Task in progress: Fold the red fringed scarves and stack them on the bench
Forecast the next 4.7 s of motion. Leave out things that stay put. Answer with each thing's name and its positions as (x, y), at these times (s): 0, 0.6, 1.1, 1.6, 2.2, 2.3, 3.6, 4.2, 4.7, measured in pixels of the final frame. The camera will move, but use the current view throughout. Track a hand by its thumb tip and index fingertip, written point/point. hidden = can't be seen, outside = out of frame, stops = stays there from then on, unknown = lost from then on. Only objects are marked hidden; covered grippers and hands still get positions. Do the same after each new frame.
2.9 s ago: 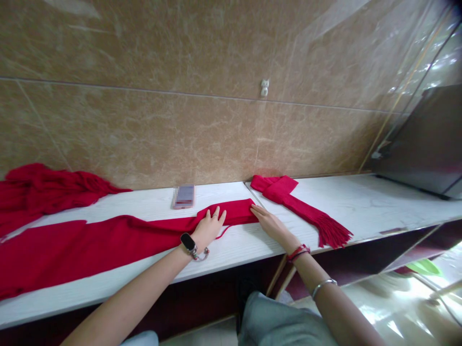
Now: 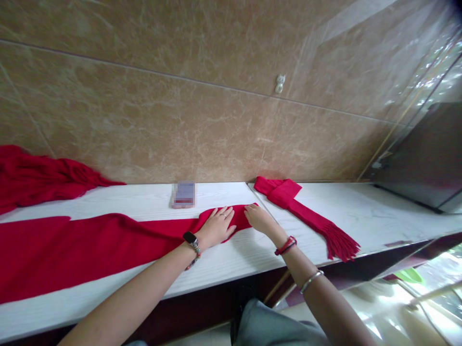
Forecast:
red fringed scarf: (144, 240) (145, 240) (144, 241) (144, 241) (135, 235) (135, 234) (124, 248) (128, 245) (125, 244)
left hand: (235, 226)/(235, 212) (234, 226)/(234, 212) (234, 226)/(233, 212) (235, 226)/(231, 210) (202, 218)/(203, 206) (198, 220)/(199, 207) (91, 237)/(92, 218) (3, 242)/(1, 230) (95, 234)/(104, 222)
right hand: (246, 215)/(243, 217) (242, 217)/(241, 207) (239, 220)/(241, 209) unknown

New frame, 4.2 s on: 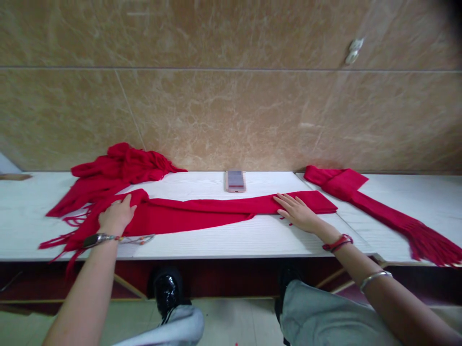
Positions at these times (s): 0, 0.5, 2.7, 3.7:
left hand: (133, 203)/(129, 195) (182, 203)/(184, 196) unknown
right hand: (278, 210)/(273, 197) (282, 208)/(276, 198) (225, 228)/(215, 218) (226, 228)/(217, 219)

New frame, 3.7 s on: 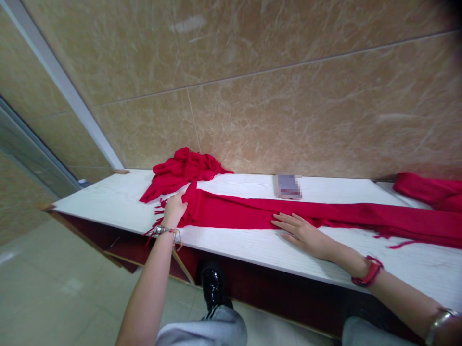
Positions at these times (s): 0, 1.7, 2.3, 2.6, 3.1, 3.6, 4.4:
red fringed scarf: (250, 213) (256, 208) (258, 214) (256, 220) (259, 219) (255, 217) (253, 213)
left hand: (185, 201)/(185, 192) (235, 194)/(239, 193) (240, 203)/(241, 201) (238, 224)/(242, 223) (264, 225)/(274, 218) (292, 228)/(309, 224) (299, 224)/(302, 213)
right hand: (281, 235)/(269, 223) (383, 225)/(368, 210) (340, 218)/(330, 218) (354, 223)/(337, 219) (354, 223)/(332, 216) (360, 224)/(333, 216) (334, 226)/(324, 211)

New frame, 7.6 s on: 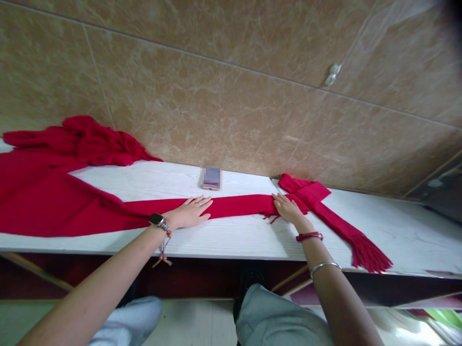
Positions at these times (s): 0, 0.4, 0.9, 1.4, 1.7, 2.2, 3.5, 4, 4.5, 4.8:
red fringed scarf: (170, 208) (171, 207) (176, 208) (175, 208) (172, 206) (170, 212) (160, 216) stops
left hand: (210, 216)/(213, 203) (208, 216)/(212, 203) (231, 213)/(231, 202) (231, 217)/(230, 203) (209, 218)/(212, 204) (163, 225)/(170, 209) (119, 223)/(141, 215) (120, 233)/(149, 228) (122, 229)/(144, 227) (161, 219)/(170, 209)

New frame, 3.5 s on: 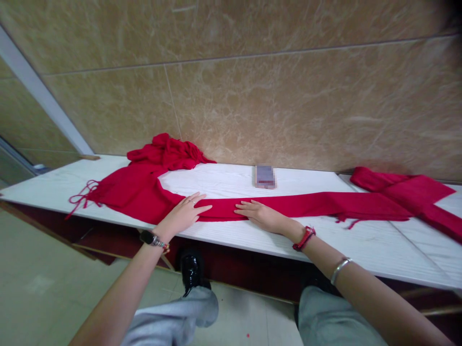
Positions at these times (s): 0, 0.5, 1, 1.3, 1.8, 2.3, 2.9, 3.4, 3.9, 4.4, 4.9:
red fringed scarf: (225, 210) (227, 211) (226, 209) (226, 209) (230, 208) (232, 208) stops
left hand: (197, 213)/(210, 208) (199, 221)/(218, 219) (201, 218)/(215, 218) (228, 212)/(233, 204) (227, 215)/(230, 203) (226, 214)/(229, 201) (285, 214)/(285, 211) (284, 210)/(285, 213) (283, 207)/(283, 211) (285, 218)/(290, 207) (280, 222)/(288, 211)
right hand: (248, 218)/(233, 213) (251, 217)/(234, 216) (246, 221)/(234, 214) (246, 220)/(235, 211) (246, 213)/(241, 201) (325, 202)/(320, 194) (321, 212)/(303, 205) (323, 211)/(305, 202) (326, 208)/(306, 199) (314, 212)/(300, 199) (305, 215)/(302, 201)

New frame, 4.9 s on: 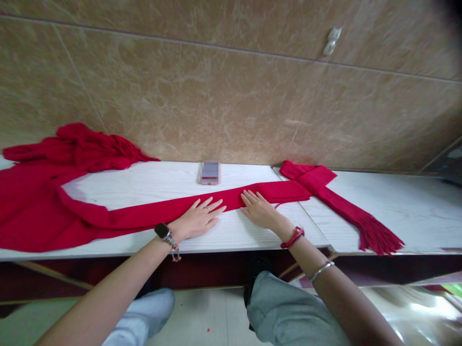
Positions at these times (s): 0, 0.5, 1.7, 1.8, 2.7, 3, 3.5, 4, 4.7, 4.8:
left hand: (218, 220)/(226, 207) (213, 217)/(220, 205) (236, 213)/(239, 201) (234, 213)/(238, 200) (224, 210)/(230, 201) (223, 211)/(226, 199) (223, 209)/(224, 198) (193, 214)/(196, 202) (163, 218)/(167, 205) (154, 219)/(158, 206)
right hand: (241, 209)/(240, 196) (262, 201)/(250, 195) (267, 194)/(255, 189) (266, 194)/(254, 189) (262, 195)/(250, 186) (244, 207)/(239, 196) (250, 194)/(244, 184) (224, 209)/(220, 196) (188, 218)/(185, 205) (190, 219)/(186, 206)

